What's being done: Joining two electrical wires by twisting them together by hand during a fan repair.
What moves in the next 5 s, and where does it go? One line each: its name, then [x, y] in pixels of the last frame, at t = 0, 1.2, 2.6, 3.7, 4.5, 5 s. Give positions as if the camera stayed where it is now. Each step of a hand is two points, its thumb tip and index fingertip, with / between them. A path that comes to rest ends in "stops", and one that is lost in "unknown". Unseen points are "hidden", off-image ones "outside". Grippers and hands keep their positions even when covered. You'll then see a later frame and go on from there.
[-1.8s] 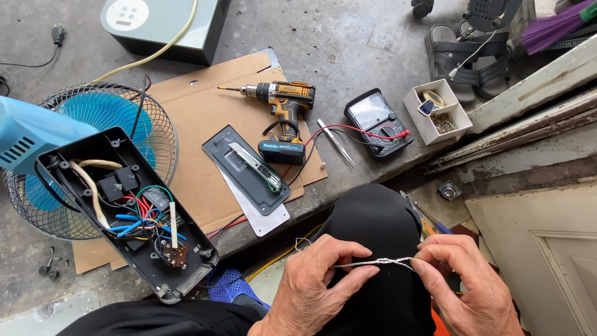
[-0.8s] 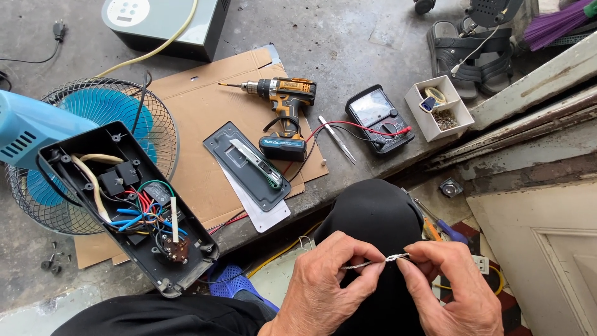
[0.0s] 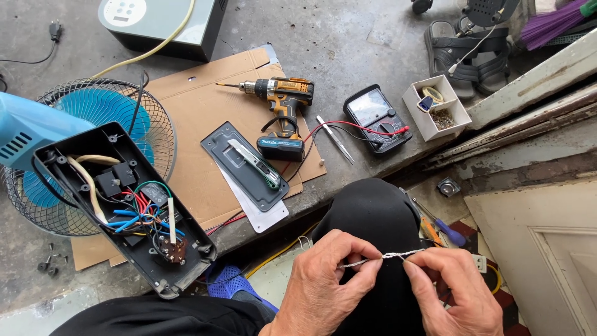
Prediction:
thin white twisted wire: [381, 258] [381, 256] [382, 253] [338, 245] [351, 224] [339, 227]
left hand: [373, 268]/[371, 265] [374, 266]/[370, 265] [373, 260]/[373, 255] [315, 276]/[313, 282] [331, 247]/[330, 248] [334, 250]/[325, 236]
right hand: [411, 273]/[412, 267] [410, 282]/[409, 273] [393, 293]/[390, 288] [374, 210]/[361, 212] [377, 199]/[369, 201] [359, 215]/[355, 213]

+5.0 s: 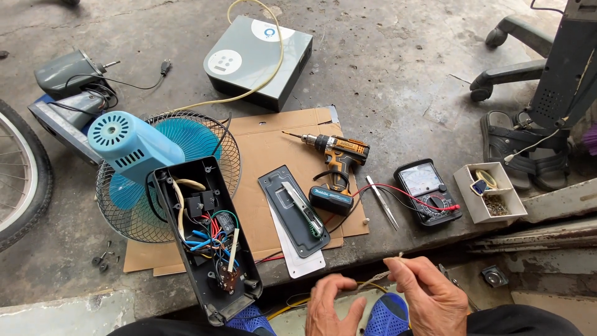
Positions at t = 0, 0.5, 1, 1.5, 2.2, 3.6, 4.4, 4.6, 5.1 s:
thin white twisted wire: [371, 279] [363, 276] [347, 254] [356, 267] [356, 263] [402, 246] [408, 261] [405, 261] [403, 259]
left hand: [362, 303]/[353, 287] [379, 278]/[378, 275] [363, 263]/[368, 260] [354, 250]/[356, 252] [380, 261]/[374, 268] [381, 288]/[367, 242] [375, 293]/[374, 297] [372, 293]/[375, 294] [376, 288]/[379, 286]
right hand: [391, 269]/[388, 267] [371, 271]/[370, 254] [355, 280]/[347, 276] [356, 285]/[349, 282] [368, 280]/[368, 242] [453, 233]/[437, 228] [462, 225]/[451, 222] [457, 225]/[446, 221] [441, 229]/[429, 225]

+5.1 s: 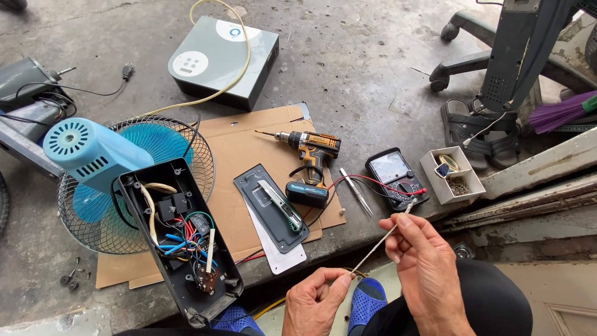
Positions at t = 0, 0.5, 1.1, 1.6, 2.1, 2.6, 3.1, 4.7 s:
thin white twisted wire: [371, 252] [368, 256] [434, 283] [406, 293] [389, 295] [379, 295] [400, 300] hidden
left hand: [347, 281]/[350, 279] [345, 281]/[347, 282] [385, 304]/[388, 302] [365, 300]/[367, 297] [348, 299]/[350, 297] [332, 301]/[334, 298] [406, 315]/[406, 281] unknown
right hand: [405, 221]/[395, 217] [398, 235]/[387, 228] [506, 267]/[497, 256] [477, 287]/[462, 278] [467, 290]/[447, 279] [470, 295]/[454, 284] [418, 309]/[411, 299] [426, 292]/[419, 286]

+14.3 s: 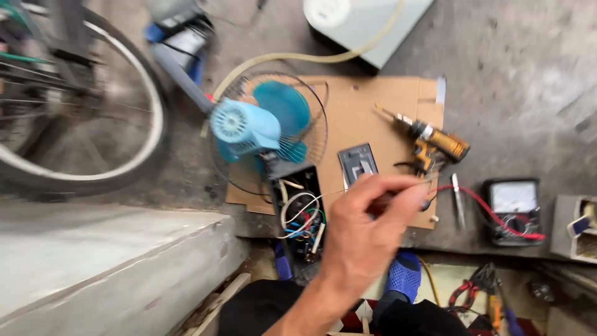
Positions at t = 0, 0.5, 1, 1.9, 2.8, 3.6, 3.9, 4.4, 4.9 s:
thin white twisted wire: [317, 197] [329, 170] [312, 204] [335, 235] [329, 235] [328, 230] [329, 231] [335, 238] [338, 226]
green lighter: hidden hidden hidden [443, 301] [459, 313] [442, 314] [445, 316] [459, 321] [452, 317]
left hand: [420, 198]/[421, 193] [433, 179]/[438, 176] [403, 255]/[404, 257] [434, 299]/[432, 299] [433, 302]/[428, 300] [435, 315]/[434, 315] [436, 316]/[433, 316] [436, 312]/[433, 311] [439, 313]/[433, 311]

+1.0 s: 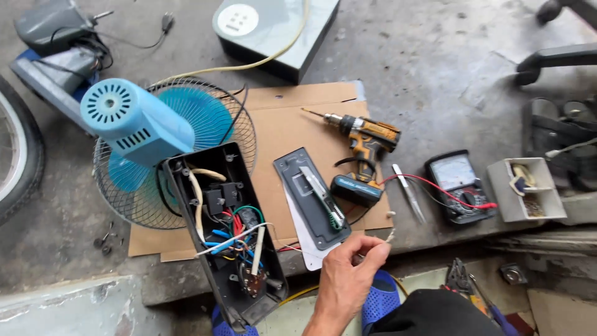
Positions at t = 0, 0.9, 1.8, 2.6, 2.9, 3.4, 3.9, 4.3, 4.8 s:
thin white twisted wire: [280, 242] [315, 260] [309, 263] [306, 261] [308, 261] [316, 264] [315, 252] stops
green lighter: hidden [440, 284] [458, 288] [445, 298] [449, 298] [462, 297] [455, 297] [458, 292] [456, 291]
left hand: [385, 252]/[387, 255] [432, 281]/[430, 283] [432, 285]/[428, 287] [440, 297]/[439, 298] [442, 298]/[439, 300] [440, 294]/[437, 295] [443, 293]/[437, 294] [441, 291]/[436, 292] [440, 289]/[437, 288]

